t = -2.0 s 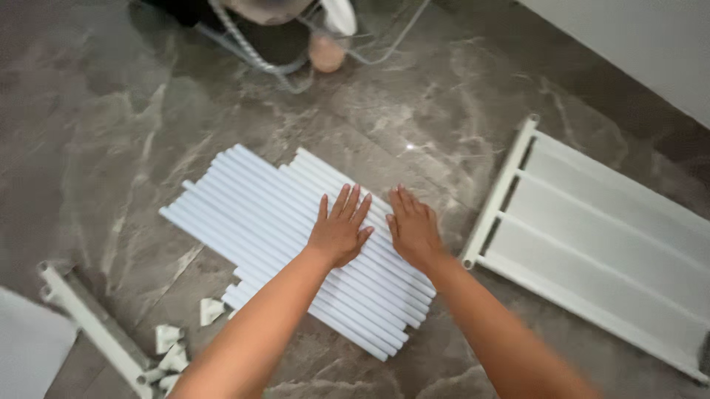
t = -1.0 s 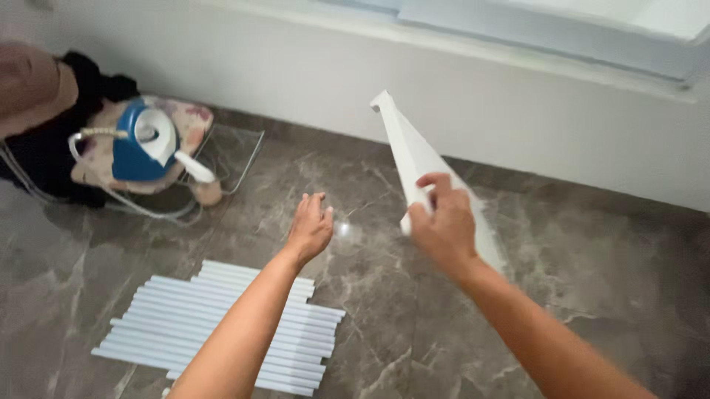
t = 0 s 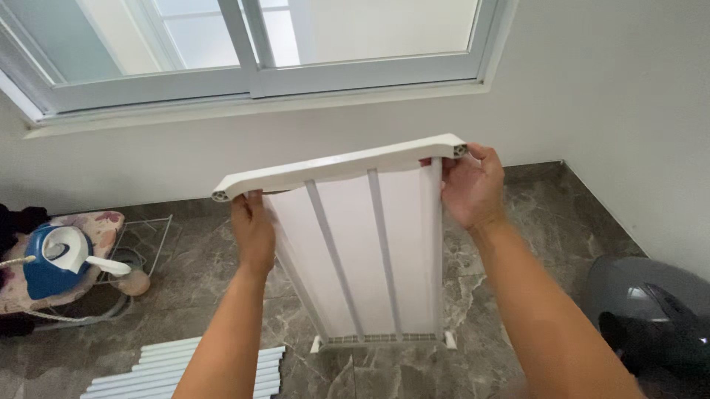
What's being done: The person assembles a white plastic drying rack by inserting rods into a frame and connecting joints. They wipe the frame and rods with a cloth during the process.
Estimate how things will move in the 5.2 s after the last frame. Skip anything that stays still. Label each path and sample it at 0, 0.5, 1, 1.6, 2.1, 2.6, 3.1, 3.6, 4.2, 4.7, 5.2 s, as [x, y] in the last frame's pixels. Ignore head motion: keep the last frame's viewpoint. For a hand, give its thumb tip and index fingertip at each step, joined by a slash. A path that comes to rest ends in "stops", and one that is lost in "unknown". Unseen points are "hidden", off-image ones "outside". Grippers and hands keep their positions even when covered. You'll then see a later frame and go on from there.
white plastic end bracket: [339, 166] [335, 174] [326, 182] [293, 205] [293, 206] [326, 183] [322, 181] [310, 188] [308, 185] [271, 208] [238, 241]
white plastic end bracket: [383, 342] [381, 370] [389, 367] [397, 364] [408, 365] [417, 311] [418, 315] [468, 307] [457, 311] [425, 315] [406, 301]
white fabric shelf sheet: [355, 260] [354, 277] [359, 279] [350, 288] [355, 292] [357, 278] [360, 269] [368, 270] [366, 265] [357, 294] [332, 316]
long white rod: [291, 272] [288, 288] [296, 312] [277, 322] [283, 336] [325, 330] [321, 323] [336, 339] [339, 335] [328, 318] [299, 313]
long white rod: [336, 260] [335, 282] [330, 291] [329, 305] [336, 315] [355, 288] [354, 286] [363, 285] [361, 280] [361, 277] [335, 279]
long white rod: [386, 255] [383, 273] [376, 277] [373, 285] [376, 277] [378, 252] [382, 244] [386, 240] [384, 238] [379, 239] [334, 240]
long white rod: [438, 249] [434, 265] [431, 268] [429, 274] [432, 273] [405, 208] [412, 208] [427, 198] [423, 194] hidden hidden
left hand: [254, 193]/[259, 188] [252, 202]/[250, 193] [269, 203]/[237, 194] [375, 172]/[355, 172] [372, 170]/[351, 171] [357, 153]/[339, 163] [341, 166]/[324, 187] [328, 159]/[326, 177] [326, 150]/[319, 169] [287, 156]/[292, 176] [247, 214]/[258, 212]
right hand: [474, 145]/[438, 141] [424, 164]/[412, 168] [404, 167]/[395, 175] [385, 172]/[385, 169] [382, 168]/[383, 164] [327, 212]/[333, 201] [329, 194]/[334, 189] [321, 189]/[324, 179] [320, 183]/[336, 188] [332, 187]/[344, 195] [302, 209]/[297, 197]

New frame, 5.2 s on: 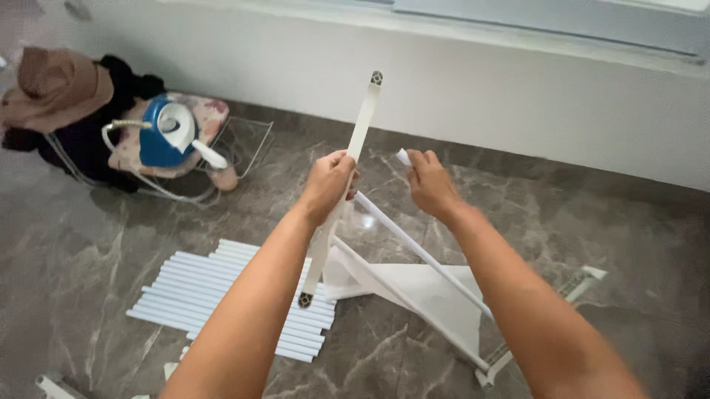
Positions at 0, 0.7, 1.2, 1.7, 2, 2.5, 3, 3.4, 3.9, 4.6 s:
white plastic end bracket: [342, 188] [303, 209] [253, 224] [83, 349] outside outside outside stops
white plastic end bracket: [532, 327] [460, 235] [421, 245] stops
white fabric shelf sheet: [416, 297] [392, 278] [349, 278] stops
long white rod: [408, 303] [365, 264] [256, 315] stops
long white rod: [427, 257] [391, 256] [360, 258] [321, 259] [321, 259] [321, 259] [321, 259] [321, 259] [321, 259] [395, 269]
long white rod: [477, 233] [383, 211] [241, 266] stops
left hand: [353, 159]/[362, 159] [306, 201]/[314, 204] [259, 207]/[266, 210] [109, 327]/[119, 322] outside outside outside outside [168, 353]/[148, 337] [348, 254]/[337, 242]
right hand: [410, 168]/[407, 153] [365, 203]/[358, 193] [296, 217]/[295, 218] [150, 357]/[148, 362] outside outside outside outside [162, 349]/[155, 344] [386, 256]/[384, 254]

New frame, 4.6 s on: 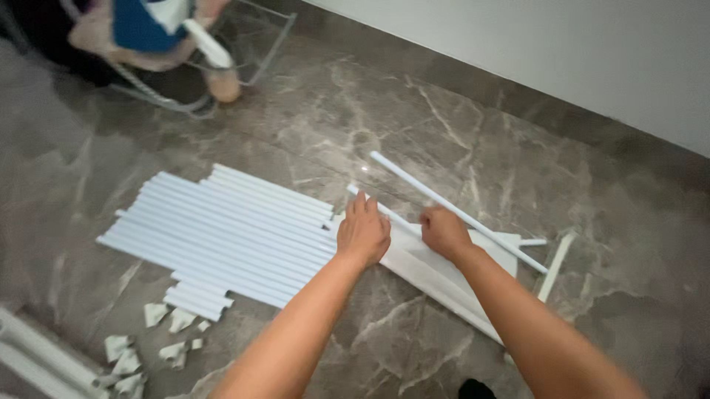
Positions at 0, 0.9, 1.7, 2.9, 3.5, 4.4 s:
white plastic end bracket: [549, 283] [586, 281] outside [437, 326] [450, 333] [426, 324]
white fabric shelf sheet: [444, 266] [435, 245] [432, 136] [417, 158] [454, 152] [487, 167]
long white rod: [422, 283] [409, 240] [409, 138] [422, 115] [484, 113] [513, 127]
long white rod: [438, 246] [447, 206] [495, 167] [497, 139] [543, 160] [546, 166]
long white rod: [458, 213] [472, 179] [546, 170] [555, 140] [564, 181] [552, 180]
long white rod: [449, 237] [447, 235] [377, 268] hidden hidden hidden
left hand: [386, 221]/[373, 202] [411, 229]/[395, 226] [401, 214]/[385, 227] [422, 233]/[385, 248] [417, 235]/[399, 239] [401, 240]/[404, 253]
right hand: [425, 225]/[422, 221] [464, 237]/[465, 228] [467, 196]/[464, 183] [525, 195]/[502, 202] [521, 190]/[502, 217] [495, 183]/[486, 184]

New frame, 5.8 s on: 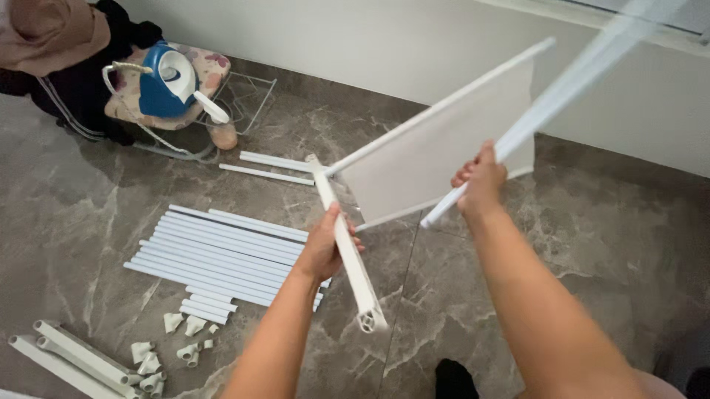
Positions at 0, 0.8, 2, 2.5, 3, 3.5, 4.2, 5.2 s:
white plastic end bracket: [345, 244] [367, 283] [346, 277] [346, 277] [346, 277] [346, 277] [346, 277] [335, 283]
white fabric shelf sheet: [444, 150] [412, 193] [395, 200] [395, 200] [395, 200] [395, 200] [395, 200] [383, 198]
long white rod: [442, 106] [422, 216] [411, 216] [411, 216] [411, 216] [411, 216] [411, 216] [402, 216]
long white rod: [532, 120] [288, 164] [232, 222] [232, 225] [232, 217] [240, 225] [228, 226] [228, 226]
long white rod: [544, 114] [291, 162] [234, 219] [234, 220] [235, 211] [242, 216] [231, 221] [231, 221]
long white rod: [444, 201] [407, 219] stops
left hand: [332, 206]/[343, 221] [363, 257]/[367, 266] [264, 271]/[259, 264] [265, 269]/[257, 264] [266, 270]/[257, 263] [268, 271]/[260, 264] [270, 270]/[263, 263] [338, 234]/[331, 232]
right hand: [490, 141]/[482, 161] [363, 218]/[384, 216] [287, 252]/[299, 243] [288, 261]/[293, 247] [294, 255]/[289, 235] [312, 248]/[297, 234] [312, 246]/[294, 238] [352, 238]/[348, 231]

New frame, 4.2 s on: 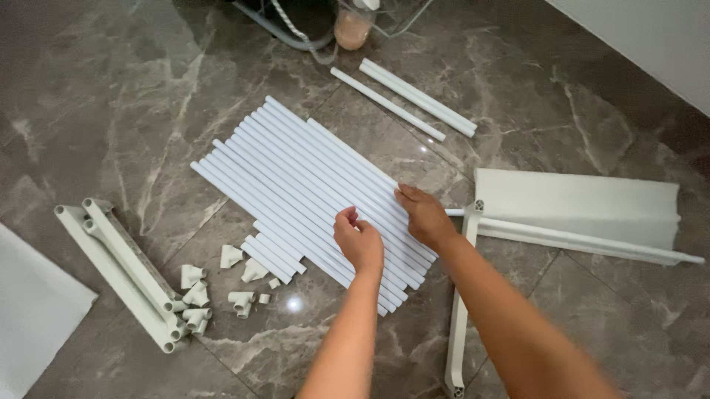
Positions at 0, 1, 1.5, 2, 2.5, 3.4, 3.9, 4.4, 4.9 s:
white plastic end bracket: [461, 297] [447, 295] [458, 290] hidden hidden hidden hidden hidden hidden
white fabric shelf sheet: [577, 213] [558, 201] [610, 219] [657, 247] [707, 301] outside outside outside [633, 270]
long white rod: [590, 241] [573, 236] [600, 245] outside outside outside outside outside hidden
left hand: [359, 223]/[352, 210] [465, 218]/[451, 207] [485, 210]/[477, 199] outside unknown
right hand: [416, 210]/[398, 191] [478, 228]/[477, 217] [531, 225]/[529, 214] [703, 236]/[706, 225] outside outside outside outside [627, 236]/[631, 210]

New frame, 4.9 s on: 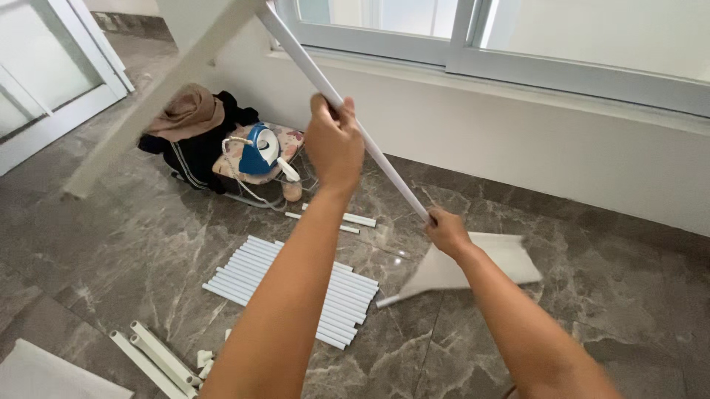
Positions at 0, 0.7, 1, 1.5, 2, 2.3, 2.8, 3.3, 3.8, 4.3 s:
white plastic end bracket: [161, 94] [311, 174] [314, 215] [312, 238] [261, 256] [273, 250] [260, 255] [279, 270] stops
white fabric shelf sheet: [477, 263] [470, 312] stops
long white rod: [355, 127] [437, 180] [450, 200] [453, 192] [355, 208] [299, 203] [289, 215] [304, 250] stops
left hand: [349, 100]/[339, 109] [353, 151]/[310, 117] [345, 161]/[332, 160] [336, 159]/[326, 170] [282, 186]/[277, 199] [278, 190]/[280, 196] [243, 200]/[242, 209] [253, 220]/[255, 228] [257, 223]/[260, 232] [256, 225]/[259, 233]
right hand: [424, 228]/[425, 220] [424, 186]/[424, 180] [387, 188]/[393, 197] [359, 177]/[385, 179] [334, 192]/[337, 200] [285, 204]/[283, 196] [346, 247]/[341, 238] [345, 273]/[340, 267] [341, 277]/[336, 270] [343, 278]/[334, 269]

